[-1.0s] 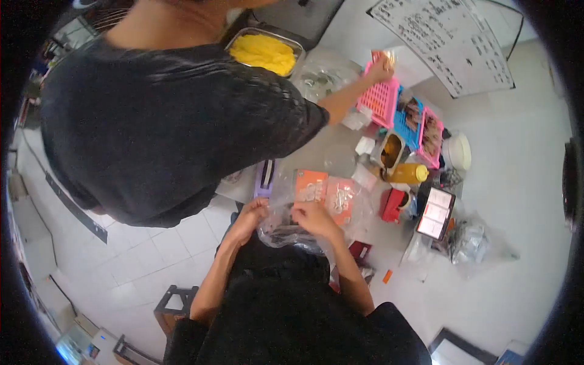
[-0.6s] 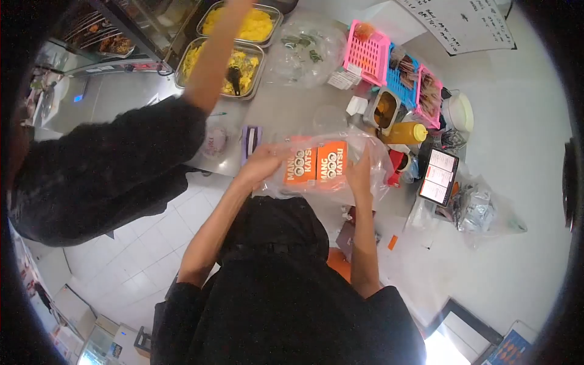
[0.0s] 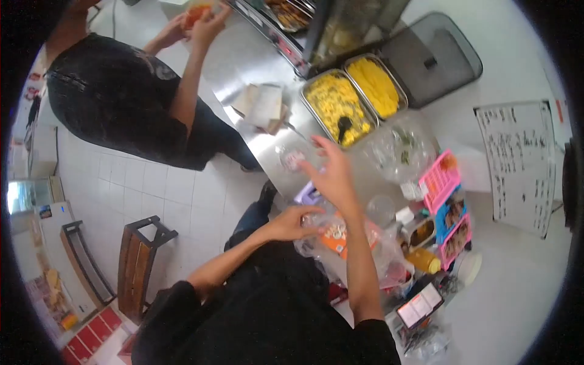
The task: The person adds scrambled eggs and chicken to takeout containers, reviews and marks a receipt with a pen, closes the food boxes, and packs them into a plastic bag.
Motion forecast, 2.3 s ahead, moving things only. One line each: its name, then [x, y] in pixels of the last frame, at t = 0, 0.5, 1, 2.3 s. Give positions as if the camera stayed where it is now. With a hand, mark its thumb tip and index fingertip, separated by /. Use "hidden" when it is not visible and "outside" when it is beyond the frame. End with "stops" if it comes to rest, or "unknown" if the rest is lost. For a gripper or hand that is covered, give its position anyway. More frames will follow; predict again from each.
clear plastic bag with orange food boxes: [345, 241] [333, 220] [333, 220] [341, 233]
paper packet with white receipt: [265, 104] [267, 99] [364, 178] [377, 177]
red and cream takeout box: [252, 108] [252, 108] [270, 115] [360, 217]
left hand: [319, 227]/[324, 208] [241, 133]/[241, 127] [266, 105]/[246, 100] [326, 208]/[320, 196]
right hand: [302, 161]/[318, 135] [256, 111]/[288, 88] [348, 182]/[377, 177] [351, 236]/[385, 206]

